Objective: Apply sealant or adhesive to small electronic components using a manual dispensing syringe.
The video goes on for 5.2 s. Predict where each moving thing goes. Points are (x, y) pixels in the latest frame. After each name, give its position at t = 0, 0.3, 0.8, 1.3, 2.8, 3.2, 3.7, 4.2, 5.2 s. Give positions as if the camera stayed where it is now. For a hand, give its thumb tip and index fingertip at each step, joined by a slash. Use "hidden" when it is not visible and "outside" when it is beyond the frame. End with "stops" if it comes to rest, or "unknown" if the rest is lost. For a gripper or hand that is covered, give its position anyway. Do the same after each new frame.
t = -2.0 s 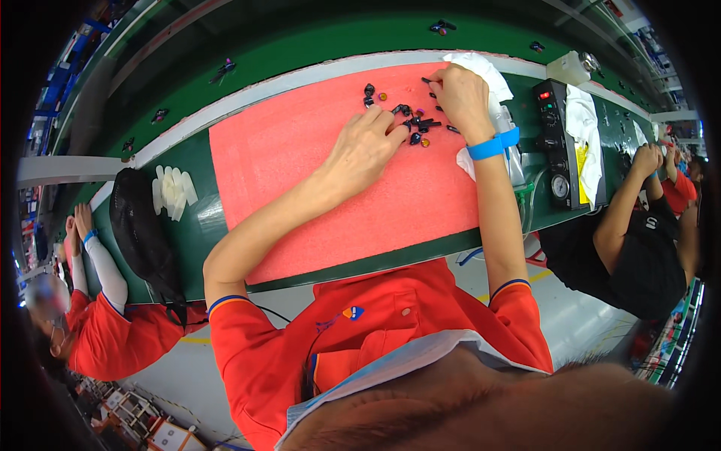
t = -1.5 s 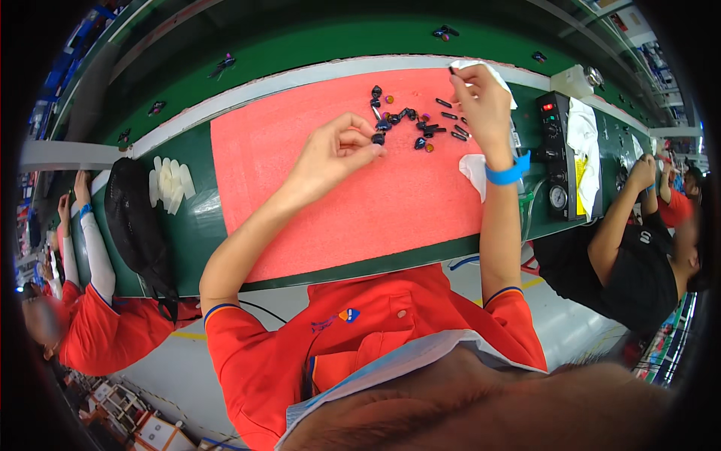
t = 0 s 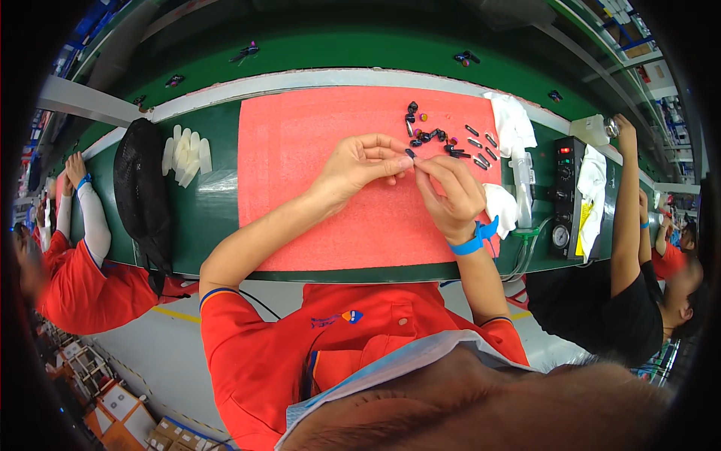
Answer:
black earbud pair with pink cap: (397, 165) (394, 170) (385, 167) (377, 163) hidden (393, 158) (386, 166) (386, 165) hidden
small dark earbud stem cover: (410, 153) (406, 169) hidden hidden hidden (411, 152) (398, 164) (398, 163) hidden
left hand: (405, 162)/(406, 151) (402, 157)/(403, 141) (405, 160)/(406, 150) (401, 165)/(401, 161) (370, 163)/(381, 149) (380, 164)/(395, 151) (385, 170)/(399, 155) unknown
right hand: (423, 166)/(426, 161) (418, 174)/(420, 166) (412, 169)/(414, 163) (416, 167)/(421, 156) (419, 166)/(417, 149) (420, 163)/(421, 149) (408, 175)/(409, 159) (410, 172)/(411, 160) (408, 183)/(406, 160)

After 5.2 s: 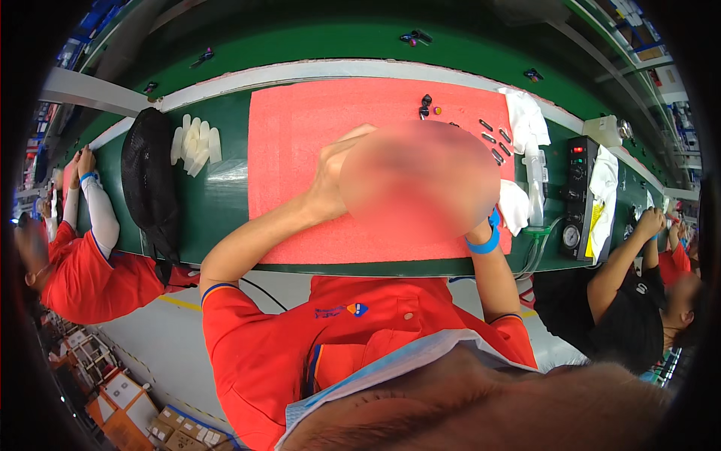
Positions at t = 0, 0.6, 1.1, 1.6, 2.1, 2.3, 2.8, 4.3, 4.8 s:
clear glue dispensing syringe: (535, 184) (535, 184) (535, 184) (534, 192) (577, 196) (589, 192) (591, 172) (508, 212) (512, 210)
black earbud pair with pink cap: hidden (414, 186) (387, 134) (374, 132) stops
black earbud pair with pink cap: (415, 38) (415, 38) (415, 38) (415, 38) (415, 38) (415, 38) hidden hidden (440, 161)
left hand: (398, 164)/(401, 146) (403, 191)/(406, 186) (391, 143)/(391, 131) (535, 195)/(537, 191) (584, 216)/(590, 213) (583, 178)/(595, 176) (377, 30)/(386, 26) unknown
right hand: (421, 177)/(420, 154) (419, 186)/(424, 182) (524, 199)/(521, 180) (544, 230)/(529, 225) (581, 214)/(579, 185) (605, 204)/(600, 172) (602, 158)/(595, 131) (467, 186)/(483, 166) (469, 186)/(485, 166)

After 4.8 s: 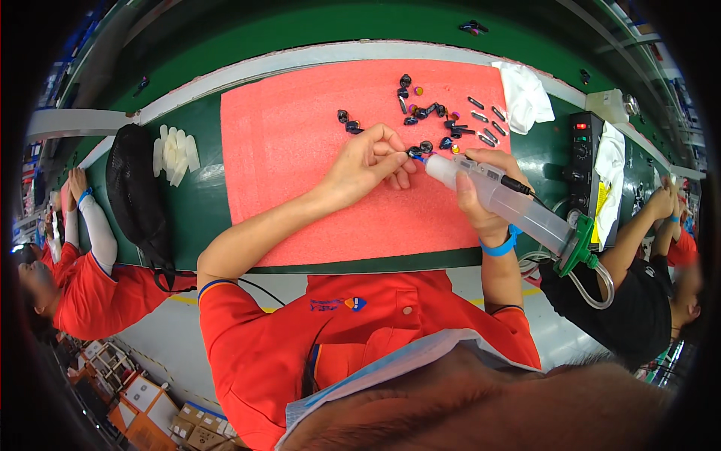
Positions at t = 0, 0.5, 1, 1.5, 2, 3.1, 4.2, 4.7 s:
clear glue dispensing syringe: (505, 203) (528, 208) (490, 226) (488, 224) (546, 212) (538, 196) (500, 204) (493, 202)
black earbud pair with pink cap: (349, 122) (349, 122) (349, 122) (349, 122) (349, 122) (347, 116) (417, 145) (418, 147)
black earbud pair with pink cap: (419, 150) (403, 160) (405, 160) (406, 163) (404, 157) (277, 35) stops
left hand: (404, 154)/(401, 153) (400, 151)/(410, 150) (400, 153)/(411, 151) (403, 155)/(411, 153) (395, 150)/(401, 138) (360, 146)/(359, 127) (396, 144)/(397, 146) (398, 146)/(397, 147)
right hand: (455, 176)/(473, 152) (520, 197)/(534, 155) (450, 196)/(474, 170) (452, 195)/(471, 169) (547, 211)/(555, 164) (526, 179)/(532, 145) (456, 177)/(476, 151) (448, 175)/(469, 151)

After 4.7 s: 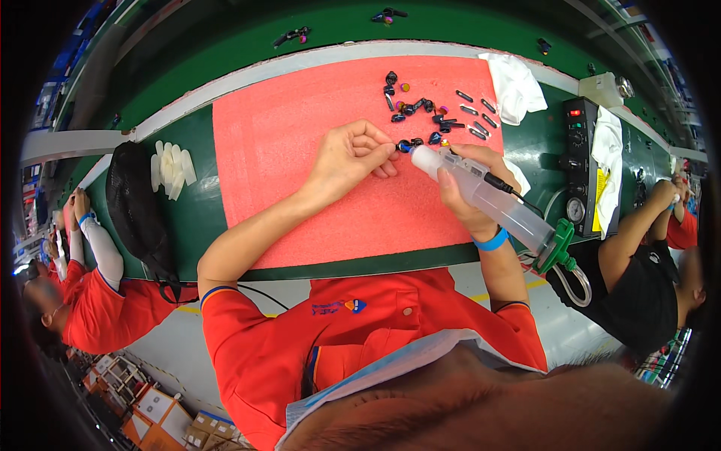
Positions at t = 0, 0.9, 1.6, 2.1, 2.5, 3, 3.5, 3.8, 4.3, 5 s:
clear glue dispensing syringe: (484, 196) (529, 194) (480, 215) (478, 215) (486, 212) (513, 199) (507, 201) (506, 203) (493, 199) (483, 201)
black earbud pair with pink cap: (409, 145) (407, 164) (395, 150) (393, 151) (395, 145) (389, 21) (375, 19) stops
black earbud pair with colored caps: (389, 15) (389, 15) (389, 15) (389, 15) (389, 15) (386, 39) (384, 64) (382, 78) (411, 140) (413, 142)
left hand: (389, 146)/(389, 146) (388, 154)/(399, 151) (386, 139)/(393, 133) (389, 143)/(395, 135) (388, 135)/(394, 130) (379, 15)/(384, 7) (334, 18)/(339, 10) (362, 64)/(357, 64) (393, 139)/(390, 137) (395, 141)/(393, 140)
right hand: (440, 172)/(459, 146) (515, 181)/(530, 146) (439, 186)/(460, 160) (439, 188)/(454, 162) (446, 185)/(466, 157) (482, 175)/(516, 147) (473, 173)/(505, 145) (472, 178)/(505, 150) (449, 174)/(471, 151) (439, 171)/(459, 147)

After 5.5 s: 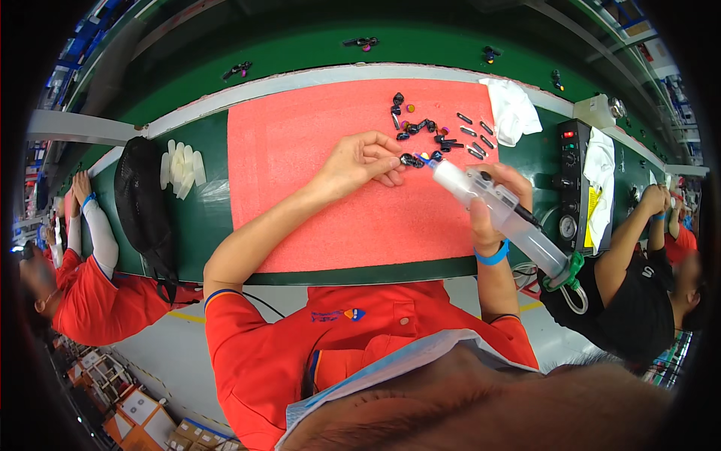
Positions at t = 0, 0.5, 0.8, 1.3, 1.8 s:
clear glue dispensing syringe: (502, 216) (484, 225) (473, 226) (519, 217) (551, 158)
black earbud pair with colored caps: (411, 160) (394, 166) (396, 169) (389, 143) (347, 128)
left hand: (396, 160)/(400, 154) (391, 160)/(399, 155) (392, 162)/(400, 157) (386, 141)/(391, 136) (346, 208)/(345, 201)
right hand: (465, 195)/(490, 167) (444, 203)/(466, 175) (434, 200)/(453, 174) (469, 197)/(492, 171) (553, 138)/(524, 133)

